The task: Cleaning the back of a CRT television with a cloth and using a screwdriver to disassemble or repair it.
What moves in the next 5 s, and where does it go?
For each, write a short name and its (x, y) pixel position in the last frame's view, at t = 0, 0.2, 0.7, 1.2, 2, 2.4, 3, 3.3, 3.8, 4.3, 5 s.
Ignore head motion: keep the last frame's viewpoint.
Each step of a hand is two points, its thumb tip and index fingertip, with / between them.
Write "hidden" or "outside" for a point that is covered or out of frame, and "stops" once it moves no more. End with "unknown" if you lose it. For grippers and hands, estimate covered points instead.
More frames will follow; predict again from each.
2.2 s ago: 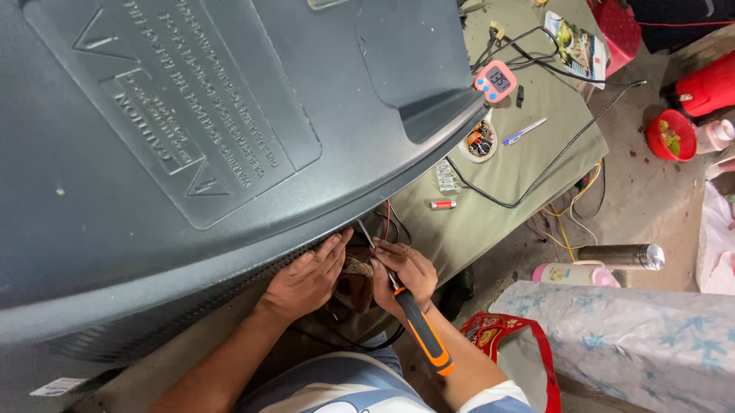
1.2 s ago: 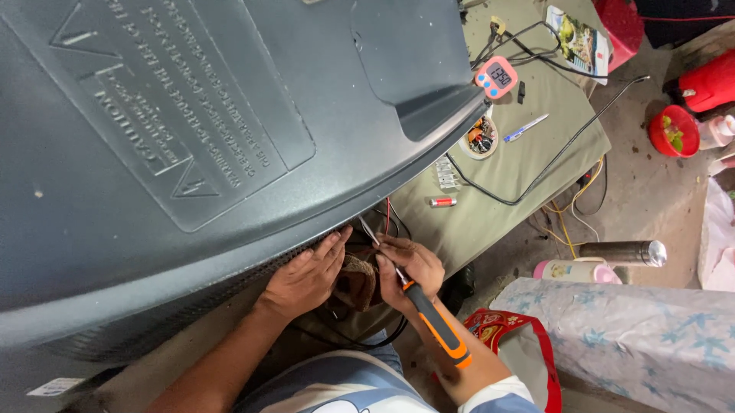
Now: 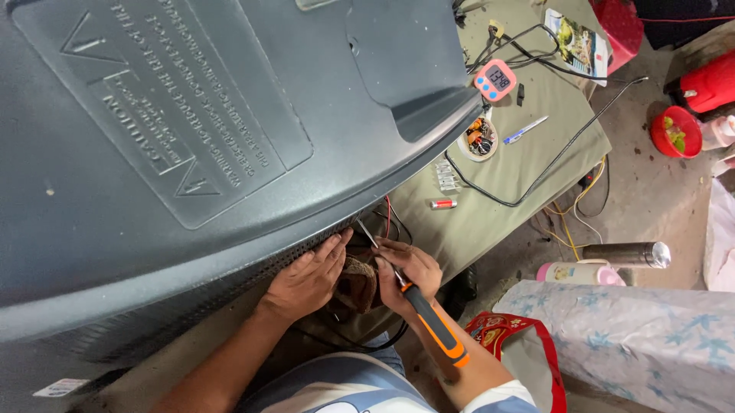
orange and black screwdriver: (415, 298) (414, 298) (414, 296) (411, 300) (410, 303) (411, 299) (489, 266) (425, 211) (450, 269) (394, 327) (420, 309)
brown patterned cloth: (358, 285) (358, 285) (358, 285) (358, 285) (358, 285) (358, 285) (358, 285) (358, 285) (294, 359) (305, 350) (312, 340)
left hand: (335, 266)/(352, 242) (333, 268)/(350, 241) (331, 264)/(349, 238) (331, 263)/(353, 240) (335, 268)/(351, 240) (336, 267)/(353, 244) (338, 269)/(348, 241) (335, 289)/(340, 275) (267, 359)/(271, 332) (261, 362)/(261, 334) (257, 357)/(257, 330)
right hand: (378, 255)/(378, 252) (377, 258)/(377, 255) (380, 256)/(379, 251) (372, 259)/(373, 254) (375, 257)/(376, 252) (374, 259)/(374, 253) (449, 234)/(429, 241) (412, 227)/(419, 228) (415, 259)/(409, 250) (372, 322)/(368, 305) (396, 297)/(392, 285)

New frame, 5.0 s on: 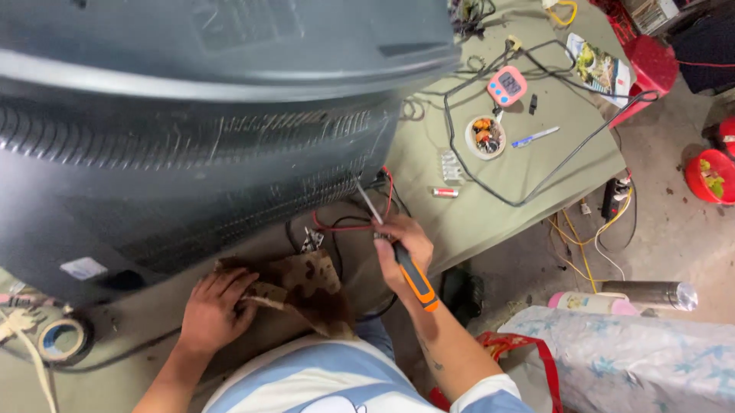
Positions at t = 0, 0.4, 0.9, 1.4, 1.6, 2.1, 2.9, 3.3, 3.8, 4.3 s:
orange and black screwdriver: (400, 251) (405, 236) (402, 241) (387, 248) (389, 250) (388, 246) (396, 243) (390, 243) (394, 241) (392, 181)
brown patterned cloth: (303, 289) (295, 287) (305, 281) (340, 270) stops
left hand: (252, 300)/(256, 274) (247, 305)/(251, 275) (275, 285)/(284, 260) (321, 235)/(333, 213) (323, 235)/(334, 214) (321, 236)/(333, 215) (322, 236)/(332, 215) (323, 236)/(333, 215) (322, 236)/(333, 215) (312, 233)/(329, 215)
right hand: (379, 237)/(376, 228) (379, 207)/(373, 202) (373, 203)/(371, 200) (366, 206)/(365, 203) (366, 210)/(365, 208) (363, 205)/(361, 202) (372, 205)/(373, 201) (367, 204)/(369, 193) (362, 202)/(368, 199) (353, 171)/(353, 174)

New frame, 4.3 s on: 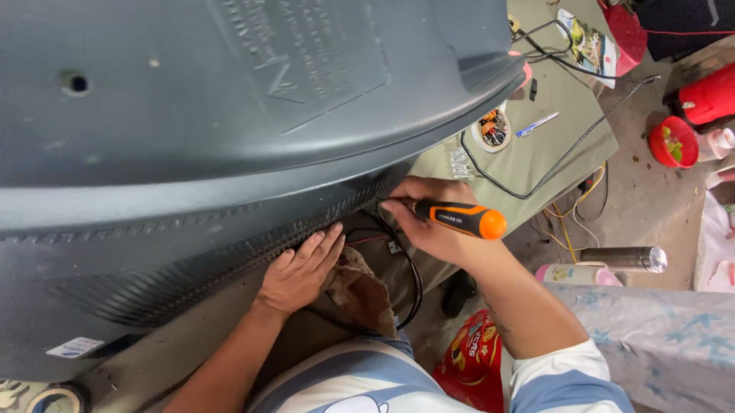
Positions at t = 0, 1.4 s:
orange and black screwdriver: (436, 212) (403, 227)

